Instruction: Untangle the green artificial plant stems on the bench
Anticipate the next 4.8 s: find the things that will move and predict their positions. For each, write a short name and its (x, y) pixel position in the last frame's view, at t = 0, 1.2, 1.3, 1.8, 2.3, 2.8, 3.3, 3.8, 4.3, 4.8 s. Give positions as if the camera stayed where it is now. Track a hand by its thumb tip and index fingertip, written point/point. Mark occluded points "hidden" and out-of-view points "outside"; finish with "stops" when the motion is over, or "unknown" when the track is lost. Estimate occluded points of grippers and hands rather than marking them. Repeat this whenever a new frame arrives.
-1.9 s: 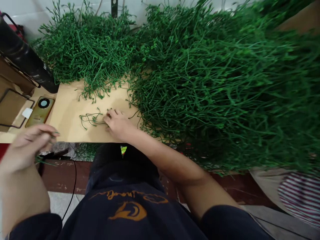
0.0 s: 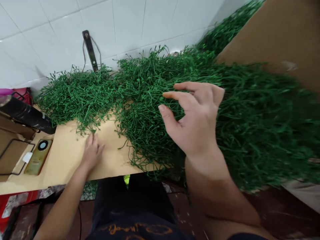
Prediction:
tangled clump of green artificial stems: hidden (50, 95) (44, 97) (90, 127) (86, 129) (98, 128) (98, 127) (103, 129) (101, 131) (97, 127)
left hand: (103, 143)/(97, 135) (46, 84)/(44, 84) (44, 89)/(41, 89) (83, 110)/(82, 110) (73, 112)/(76, 111) (97, 119)/(98, 118) (91, 114)/(91, 122) (104, 121)/(101, 124) (104, 123)/(103, 124) (98, 117)/(97, 118)
right hand: (160, 107)/(162, 97) (116, 124)/(113, 122) (108, 123)/(105, 119) (92, 122)/(96, 117) (97, 118)/(98, 121) (103, 115)/(104, 117) (106, 114)/(108, 117) (106, 112)/(108, 115) (103, 119)/(107, 121) (106, 108)/(109, 113)

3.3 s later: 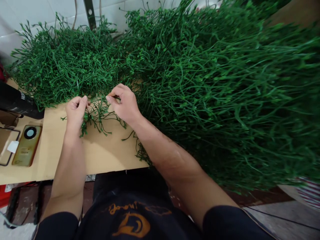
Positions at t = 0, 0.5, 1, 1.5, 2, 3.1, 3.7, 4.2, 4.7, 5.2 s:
tangled clump of green artificial stems: (98, 115) (103, 117) (101, 120) (96, 115) (92, 116) (83, 118) (89, 117) (89, 117) (78, 117) (87, 118)
left hand: (87, 96)/(87, 108) (105, 107)/(100, 110) (104, 109)/(103, 110) (96, 101)/(95, 102) (94, 102)/(92, 104) (95, 102)/(94, 107) (99, 101)/(95, 107) (98, 104)/(97, 108) (91, 101)/(91, 106) (91, 97)/(93, 102)
right hand: (107, 97)/(110, 101) (107, 93)/(110, 99) (103, 104)/(108, 107) (110, 89)/(113, 95) (108, 92)/(112, 96) (97, 117)/(104, 122) (130, 81)/(152, 48) (104, 105)/(105, 109) (115, 119)/(115, 126) (172, 78)/(155, 68)

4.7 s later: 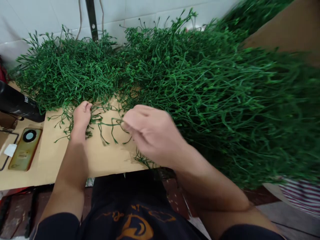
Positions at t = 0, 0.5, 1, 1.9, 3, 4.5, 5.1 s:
tangled clump of green artificial stems: (80, 120) (90, 121) (87, 120) (87, 121) (95, 120) (90, 121) (78, 120)
left hand: (93, 105)/(93, 110) (95, 101)/(96, 106) (98, 105)/(99, 109) (75, 93)/(80, 104) (102, 109)/(100, 105) (94, 100)/(91, 105) (69, 93)/(74, 103)
right hand: (120, 121)/(120, 128) (173, 86)/(157, 77) (104, 114)/(104, 117) unknown

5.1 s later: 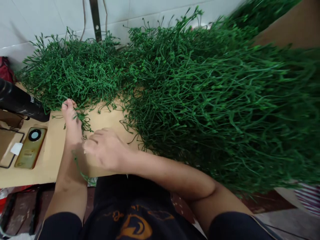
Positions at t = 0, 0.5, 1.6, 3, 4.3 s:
tangled clump of green artificial stems: (81, 120) (91, 123) hidden (100, 126) (95, 118)
left hand: (73, 93)/(77, 103) (90, 95)/(90, 103) unknown
right hand: (94, 144)/(91, 144) (149, 79)/(149, 82) (102, 141)/(98, 140) (104, 106)/(111, 111) (107, 107)/(109, 113)

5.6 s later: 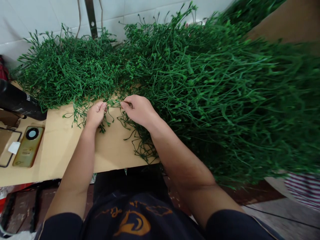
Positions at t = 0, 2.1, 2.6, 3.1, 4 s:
tangled clump of green artificial stems: (95, 116) (95, 116) (91, 117) (93, 117) (86, 117)
left hand: (105, 104)/(105, 111) (102, 103)/(101, 111) (103, 103)/(101, 111) (102, 102)/(100, 110) (92, 98)/(93, 107)
right hand: (122, 103)/(126, 111) (110, 105)/(106, 114) (130, 100)/(130, 118) (117, 107)/(120, 99) (107, 105)/(123, 117)

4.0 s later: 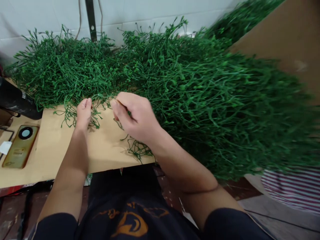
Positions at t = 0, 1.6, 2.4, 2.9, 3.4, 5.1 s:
tangled clump of green artificial stems: (84, 117) (92, 118) (90, 118) (97, 118) (92, 118) (91, 118)
left hand: (91, 98)/(91, 107) (105, 105)/(99, 113) (88, 96)/(94, 103) (93, 96)/(99, 102) (82, 95)/(85, 104) (76, 95)/(85, 99)
right hand: (107, 103)/(122, 116) (106, 117)/(111, 121) unknown

